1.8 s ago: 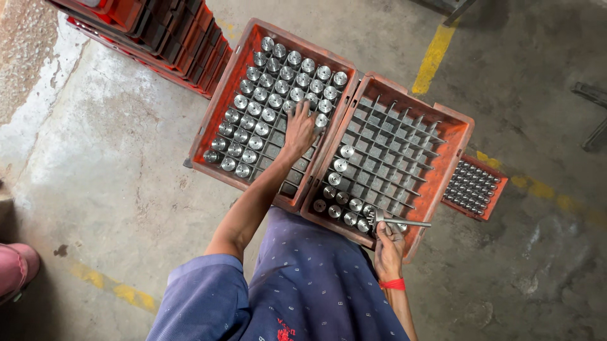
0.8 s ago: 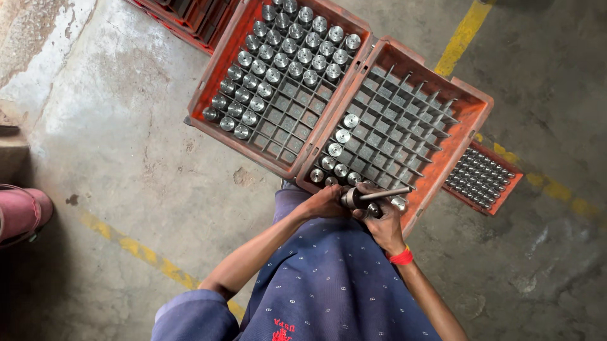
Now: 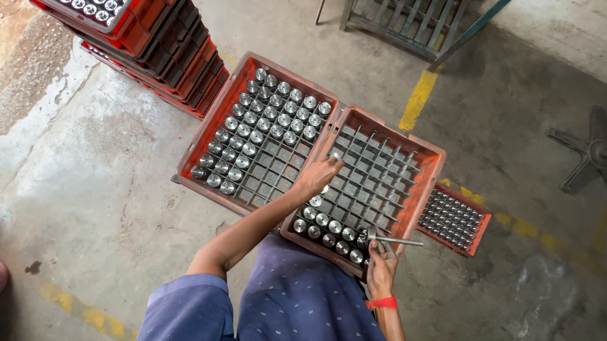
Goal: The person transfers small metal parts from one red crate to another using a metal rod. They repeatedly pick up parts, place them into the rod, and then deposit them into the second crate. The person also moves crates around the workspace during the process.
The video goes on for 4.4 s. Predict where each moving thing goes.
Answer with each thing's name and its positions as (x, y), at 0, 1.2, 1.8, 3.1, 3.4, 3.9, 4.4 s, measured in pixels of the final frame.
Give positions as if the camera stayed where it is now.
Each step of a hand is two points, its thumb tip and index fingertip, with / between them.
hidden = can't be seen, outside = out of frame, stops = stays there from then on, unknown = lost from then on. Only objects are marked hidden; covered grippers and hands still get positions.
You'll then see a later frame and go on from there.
metal rod tool with toothed head: (385, 239) (363, 234) (363, 235) (368, 247) (357, 233) (369, 236) (369, 236)
cylindrical steel part: (289, 137) (313, 196) (336, 245) (341, 150) stops
cylindrical steel part: (276, 131) (276, 131) (276, 131) (275, 135) (290, 187) (331, 241) (341, 247)
left hand: (327, 171)/(340, 161) (326, 200)/(319, 197) (340, 261)/(339, 245) (287, 144)/(275, 131) (304, 191)/(303, 192) (334, 252)/(336, 234) (343, 263)/(344, 245)
right hand: (371, 244)/(378, 230) (347, 246)/(352, 228) (351, 249)/(351, 232) (357, 252)/(359, 241) (341, 244)/(346, 226) (349, 246)/(354, 228) (355, 252)/(355, 233)

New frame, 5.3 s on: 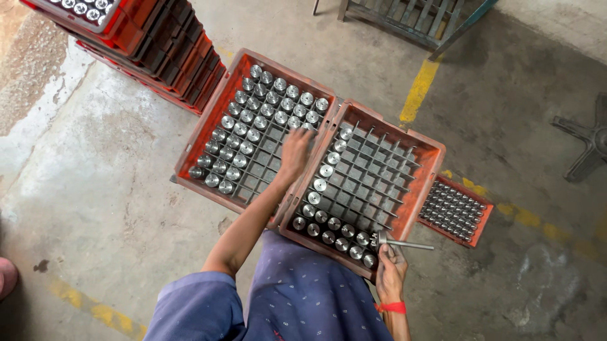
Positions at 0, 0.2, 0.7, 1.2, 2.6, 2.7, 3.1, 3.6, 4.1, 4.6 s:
metal rod tool with toothed head: (395, 242) (385, 240) (369, 235) (350, 228) (372, 237) (373, 240) (364, 216) (360, 224) (387, 232) (380, 245)
cylindrical steel part: (307, 129) (307, 129) (295, 168) (322, 235) (351, 121) stops
cylindrical steel part: (294, 123) (294, 123) (294, 123) (294, 123) (296, 125) (291, 125) (317, 202) (333, 235) (326, 205) (326, 205)
left hand: (309, 142)/(317, 128) (312, 136)/(304, 118) (306, 169)/(306, 171) (325, 249)/(328, 232) (305, 130)/(298, 112) (304, 133)/(293, 118) (328, 209)/(326, 200) (337, 250)/(334, 233) (314, 203)/(330, 195) (292, 125)/(284, 104)
right hand: (382, 246)/(386, 235) (372, 244)/(377, 232) (352, 242)/(357, 227) (333, 241)/(338, 219) (360, 242)/(363, 231) (361, 244)/(364, 233) (347, 229)/(352, 210) (346, 237)/(348, 219) (372, 240)/(379, 224) (365, 250)/(371, 238)

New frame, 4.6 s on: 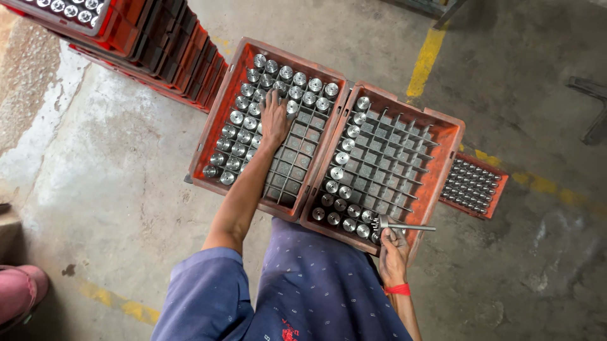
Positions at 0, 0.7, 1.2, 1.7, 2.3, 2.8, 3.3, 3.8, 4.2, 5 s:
metal rod tool with toothed head: (398, 225) (385, 204) (396, 210) (405, 220) (398, 231) (383, 206) (384, 219) (416, 219) (406, 230) (382, 219)
cylindrical steel part: (290, 107) (347, 212) (358, 221) (361, 198) stops
cylindrical steel part: (295, 93) (295, 93) (295, 93) (295, 93) (296, 94) (335, 204) (359, 235) (369, 202) (375, 203) (375, 203)
cylindrical steel part: (309, 98) (309, 98) (309, 98) (309, 98) (309, 98) (309, 98) (309, 98) (309, 98) (309, 98) (325, 176)
left hand: (301, 112)/(290, 90) (349, 220)/(349, 206) (358, 232)/(354, 212) (328, 178)/(335, 170) (304, 97)/(294, 81) (340, 213)/(339, 199) (362, 247)/(360, 230) (355, 208)/(372, 197) (308, 113)/(298, 96) (336, 186)/(334, 179)
right hand: (384, 232)/(389, 219) (368, 215)/(371, 199) (383, 220)/(385, 204) (393, 232)/(407, 216) (386, 236)/(390, 223) (366, 221)/(370, 202) (373, 233)/(372, 216) (403, 227)/(407, 216) (395, 236)/(398, 226) (366, 230)/(371, 212)

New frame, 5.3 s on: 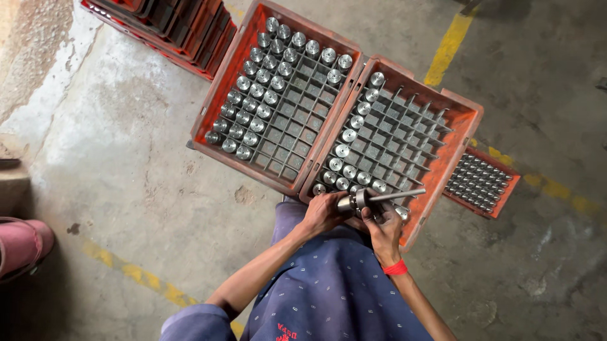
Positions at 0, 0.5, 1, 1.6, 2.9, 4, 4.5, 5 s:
metal rod tool with toothed head: (381, 198) (424, 206) (425, 222) (405, 234) (452, 213) (404, 237) (391, 195) (389, 203)
cylindrical steel part: (346, 204) (371, 204) (394, 193) stops
cylindrical steel part: (334, 77) (334, 77) (334, 77) (337, 79) (394, 198) (409, 202) stops
cylindrical steel part: (344, 62) (344, 62) (344, 62) (344, 62) (344, 62) (339, 55) (351, 195) (361, 211)
left hand: (348, 215)/(346, 201) (368, 218)/(370, 194) (350, 142)/(352, 138) (340, 92)/(335, 71) (379, 210)/(402, 196) (348, 66)/(339, 46) (353, 206)/(354, 193) (362, 225)/(358, 205)
right hand: (361, 209)/(368, 192) (406, 215)/(412, 200) (411, 227)/(415, 214) (394, 237)/(397, 227) (434, 217)/(439, 208) (392, 238)/(397, 229) (371, 207)/(377, 190) (376, 214)/(377, 199)

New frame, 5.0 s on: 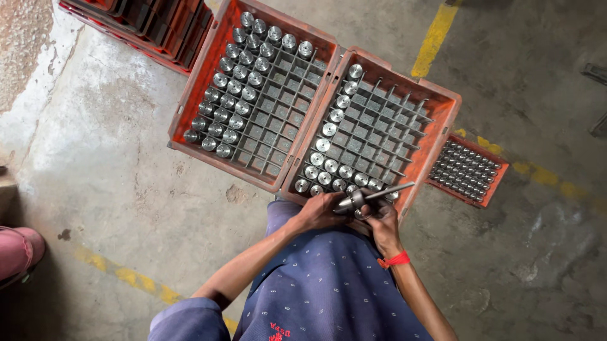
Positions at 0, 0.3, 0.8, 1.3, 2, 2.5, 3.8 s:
metal rod tool with toothed head: (375, 195) (413, 197) (393, 223) (385, 231) (369, 196) (421, 194) (387, 215)
cylindrical steel part: (345, 205) (337, 156) stops
cylindrical steel part: (305, 48) (305, 48) (305, 48) (296, 55) (338, 200) (348, 162) (352, 159)
cylindrical steel part: (289, 41) (289, 41) (289, 41) (289, 41) (289, 41) (289, 41) (292, 92)
left hand: (348, 219)/(344, 199) (328, 165)/(343, 144) (304, 75)/(302, 62) (306, 66)/(297, 45) (342, 213)/(346, 195) (341, 173)/(352, 154) (305, 107)/(308, 93)
right hand: (361, 207)/(363, 191) (398, 205)/(403, 193) (382, 227)/(393, 216) (376, 232)/(380, 222) (350, 207)/(357, 188) (406, 200)/(409, 192) (376, 220)/(378, 211)

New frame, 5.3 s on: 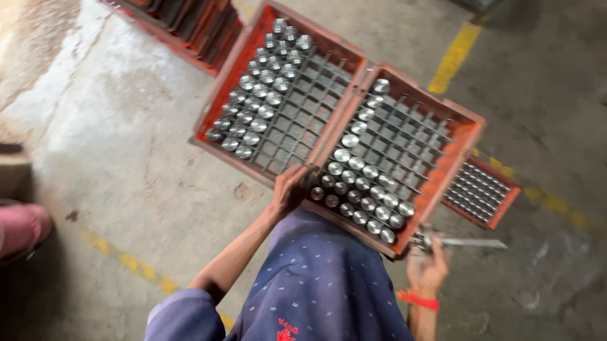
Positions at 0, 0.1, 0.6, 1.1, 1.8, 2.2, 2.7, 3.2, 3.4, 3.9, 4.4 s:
metal rod tool with toothed head: (453, 242) (468, 255) (417, 212) (388, 213) (415, 227) (436, 240) (412, 229) (393, 226) (386, 212) (395, 216) (452, 232)
cylindrical steel part: (243, 152) (243, 152) (254, 138) (324, 181) (381, 229) (393, 188) (397, 186) stops
cylindrical steel part: (230, 144) (230, 144) (230, 144) (230, 144) (230, 144) (230, 144) (231, 146) (232, 148) (278, 144) (362, 217) (399, 196)
left hand: (311, 176)/(314, 167) (286, 165)/(286, 156) (261, 147)/(254, 131) (327, 192)/(331, 168) (379, 243)/(385, 218) (378, 195)/(400, 184) (254, 152)/(249, 141) (246, 158)/(231, 142) (303, 157)/(298, 151) (359, 228)/(366, 212) (390, 205)/(397, 187)
right hand: (437, 240)/(444, 234) (449, 242)/(449, 242) (408, 196)/(392, 201) (380, 198)/(373, 199) (407, 212)/(405, 207) (429, 223)/(428, 217) (427, 213)/(413, 216) (386, 210)/(376, 210) (376, 201)/(372, 199) (384, 199)/(385, 195) (443, 213)/(447, 209)

